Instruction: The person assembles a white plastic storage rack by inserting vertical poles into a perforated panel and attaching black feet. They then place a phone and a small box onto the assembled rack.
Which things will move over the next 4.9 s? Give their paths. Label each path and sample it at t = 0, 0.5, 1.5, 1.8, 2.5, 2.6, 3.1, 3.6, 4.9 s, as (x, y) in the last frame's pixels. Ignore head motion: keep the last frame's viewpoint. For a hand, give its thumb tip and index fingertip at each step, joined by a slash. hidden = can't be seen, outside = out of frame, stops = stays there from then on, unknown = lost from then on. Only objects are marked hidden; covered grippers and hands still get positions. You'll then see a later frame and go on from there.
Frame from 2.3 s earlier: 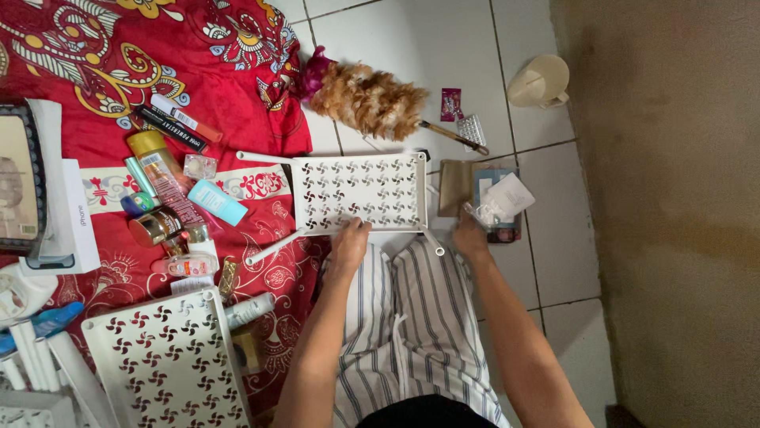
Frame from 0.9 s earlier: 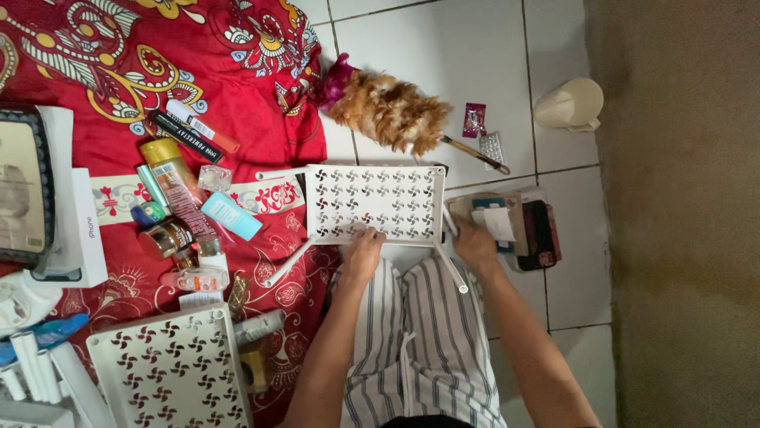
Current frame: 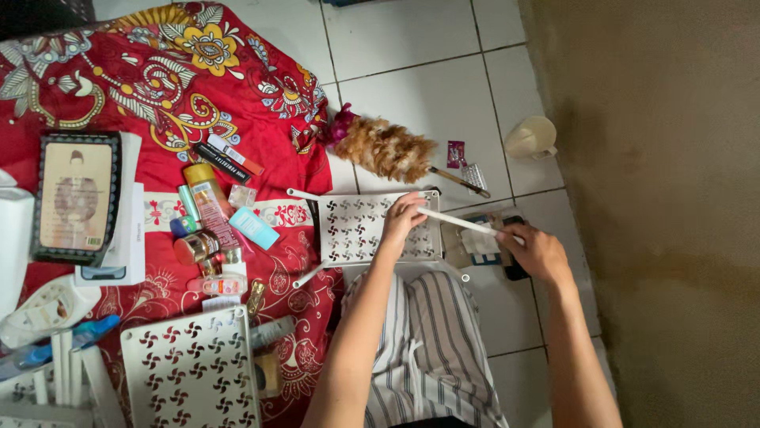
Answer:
white plastic pole: (465, 224) (472, 196) (461, 191) (470, 191) (462, 194) (467, 192) (450, 208) (447, 202) (453, 192)
left hand: (415, 205)/(416, 192) (399, 213)/(403, 189) (402, 217)/(400, 196) (403, 221)/(401, 198) (402, 219)/(401, 198) (402, 219)/(401, 198) (401, 225)/(399, 198) (393, 247)/(388, 225) (389, 248)/(385, 225)
right hand: (498, 235)/(503, 231) (458, 198)/(455, 196) (453, 206)/(455, 201) (459, 201)/(461, 201) (452, 206)/(454, 205) (456, 207)/(457, 205) (437, 214)/(441, 204) (439, 207)/(443, 200) (433, 201)/(438, 196)

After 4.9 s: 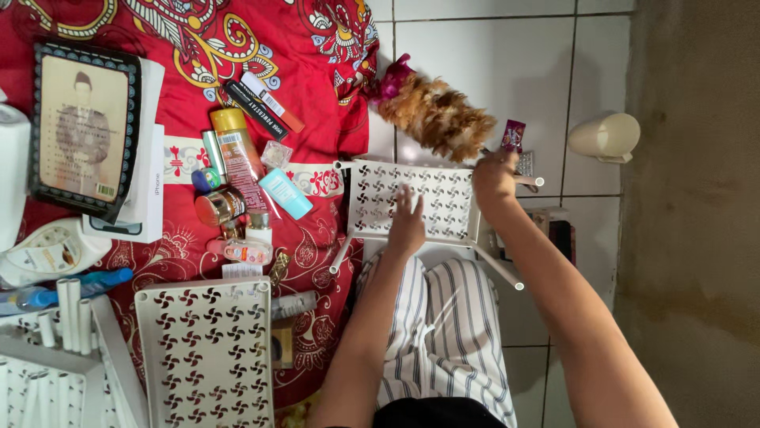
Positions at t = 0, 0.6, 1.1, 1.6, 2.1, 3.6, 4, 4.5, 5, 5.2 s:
white perforated rack tray with poles: (412, 203) (418, 193) (426, 197) (412, 188) stops
small white box: (558, 214) (558, 214) (558, 214) (558, 214) (558, 214) (558, 240) (556, 245) (615, 269) (449, 205) (418, 184)
black phone case: (560, 241) (560, 241) (560, 241) (539, 237) (530, 230) (495, 223) (503, 225) (484, 252) (372, 212) (373, 201)
pink patterned phone case: hidden (580, 252) (580, 252) hidden hidden hidden hidden hidden (390, 224) hidden
brown paper envelope: (538, 222) (538, 222) (538, 222) (522, 232) (523, 228) (518, 224) stops
left hand: (419, 222)/(419, 196) (393, 245)/(392, 226) (428, 248)/(425, 228) (541, 275)/(551, 253) (527, 255)/(539, 236) (515, 240)/(500, 222) (522, 246)/(513, 231) (502, 285)/(491, 266) (373, 230)/(361, 216) (374, 217)/(360, 209)
right hand: (481, 181)/(487, 176) (456, 249)/(454, 235) (458, 266)/(456, 256) (571, 268)/(588, 250) (536, 270)/(591, 234) (560, 257)/(569, 248) (560, 264)/(582, 249) (620, 303)/(661, 279) (460, 253)/(490, 214) (428, 199)/(455, 172)

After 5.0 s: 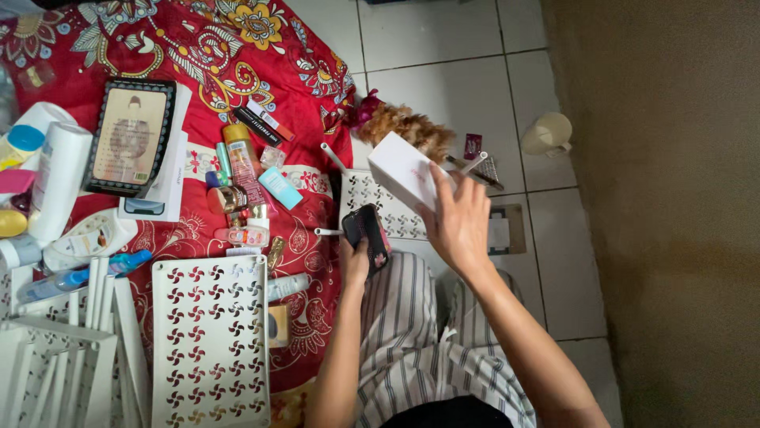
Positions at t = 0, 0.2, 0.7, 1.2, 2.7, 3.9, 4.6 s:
small white box: (410, 174) (395, 189) (427, 214) (423, 206) (413, 200) stops
black phone case: (366, 238) (364, 229) (367, 234) (366, 240) (367, 248) (375, 254) (366, 254)
pink patterned phone case: (380, 238) hidden hidden hidden (381, 241) (397, 237) (411, 225)
left hand: (364, 238)/(354, 230) (365, 232)/(353, 229) (365, 231)/(350, 230) (362, 238)/(337, 230) (362, 243)/(353, 236) (370, 253)/(362, 243) (362, 252)/(355, 244)
right hand: (425, 211)/(438, 170) (405, 199)/(423, 175) (437, 223)/(448, 217) (403, 230)/(438, 195) (425, 209)/(402, 184) (410, 241)/(408, 228) (431, 231)/(423, 217)

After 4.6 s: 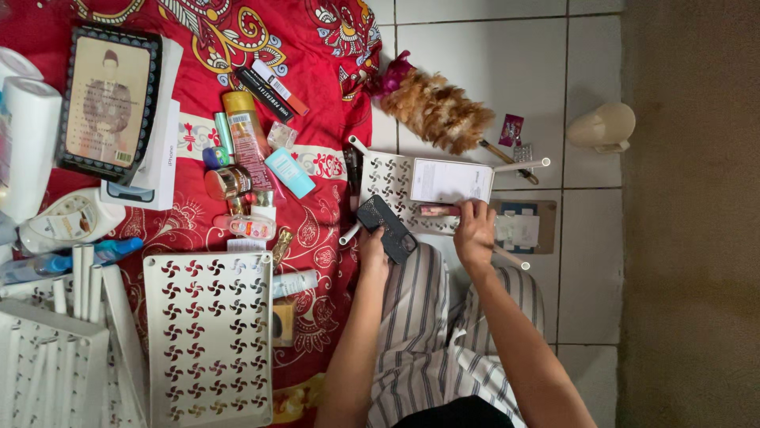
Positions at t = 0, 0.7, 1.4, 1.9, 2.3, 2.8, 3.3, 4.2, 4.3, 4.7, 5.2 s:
small white box: (450, 182) (450, 182) (442, 207) (449, 201) (449, 201) (457, 205) (460, 200) (457, 201) (457, 201) (457, 201) (452, 206)
black phone case: (386, 228) (406, 217) (399, 235) (403, 239) (409, 233) (408, 229) (409, 216) (455, 183) stops
pink patterned phone case: (444, 210) (453, 211) (446, 176) (458, 177) (459, 174) (465, 175) (465, 175) (469, 172) (470, 169) (462, 169) (459, 173)
left hand: (381, 227)/(374, 215) (400, 189)/(407, 205) (391, 207)/(393, 212) (394, 211)/(409, 223) (400, 202)/(406, 212) (401, 197)/(404, 203) (398, 192)/(390, 190) (429, 181)/(441, 160) (427, 180)/(440, 158) (426, 193)/(427, 163) (430, 209)/(420, 179)
right hand: (466, 220)/(460, 203) (469, 213)/(479, 207) (460, 187)/(464, 177) (471, 180)/(471, 171) (468, 183)/(472, 163) (460, 226)/(491, 200) (454, 214)/(468, 194) (483, 187)/(475, 176) (479, 185)/(471, 173) (472, 180)/(462, 170) (467, 177)/(461, 174)

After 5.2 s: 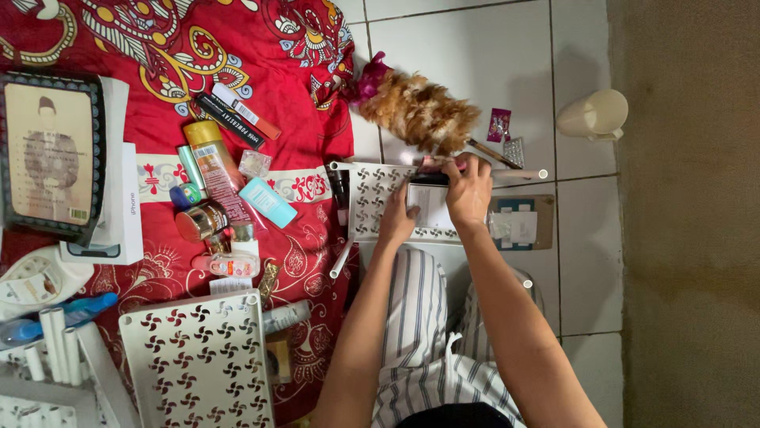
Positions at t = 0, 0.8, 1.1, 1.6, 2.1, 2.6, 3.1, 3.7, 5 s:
small white box: (438, 207) (439, 205) (439, 203) (441, 200) (440, 199) (450, 194) (453, 185) stops
black phone case: (436, 180) (437, 179) (436, 177) (439, 175) (442, 173) (458, 161) stops
pink patterned phone case: (443, 168) (440, 168) (441, 169) (445, 167) (447, 165) (462, 147) stops
teal card with white paper packets: (514, 225) (514, 225) (514, 225) (514, 225) (514, 225) (514, 225) (514, 225) (518, 216) (618, 315)
brown paper envelope: (524, 222) (524, 222) (524, 222) (524, 222) (524, 222) (524, 222) (524, 222) (525, 214) (623, 320)
left hand: (417, 208)/(403, 178) (416, 206)/(405, 178) (417, 202)/(404, 175) (417, 200)/(409, 168) (417, 199)/(400, 167) (412, 197)/(406, 174) (444, 240)/(439, 234) (511, 239)/(479, 219) (575, 329)/(567, 300)
right hand: (451, 175)/(445, 172) (454, 173)/(448, 171) (459, 172)/(446, 162) (464, 171)/(453, 160) (456, 181)/(460, 153) (446, 235)/(447, 216) (517, 268)/(516, 261) (528, 233)/(565, 222) (628, 354)/(644, 326)

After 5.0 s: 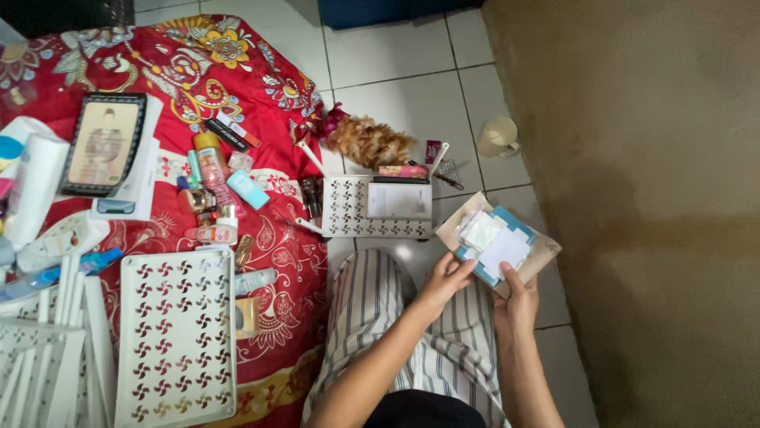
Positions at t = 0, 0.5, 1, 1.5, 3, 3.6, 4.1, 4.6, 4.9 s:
teal card with white paper packets: (495, 244) (413, 249) (339, 259) (351, 246) (339, 199) (376, 203) (380, 187) stops
brown paper envelope: (498, 245) (414, 247) (328, 262) (342, 245) (326, 239) (326, 228) (340, 231) (337, 243) (337, 250)
left hand: (472, 264)/(470, 252) (396, 267)/(391, 251) (325, 273)/(322, 259) (337, 256)/(334, 250) (320, 252)/(311, 244) (313, 230)/(309, 221) (316, 232)/(316, 225) (310, 229)/(322, 222) (304, 233)/(318, 219)
right hand: (505, 267)/(518, 251) (422, 277)/(441, 252) (347, 271)/(363, 234) (353, 247)/(373, 232) (344, 187)/(339, 168) (388, 193)/(389, 176) (341, 211)/(348, 185) (358, 236)/(341, 232) (361, 243)/(350, 240)

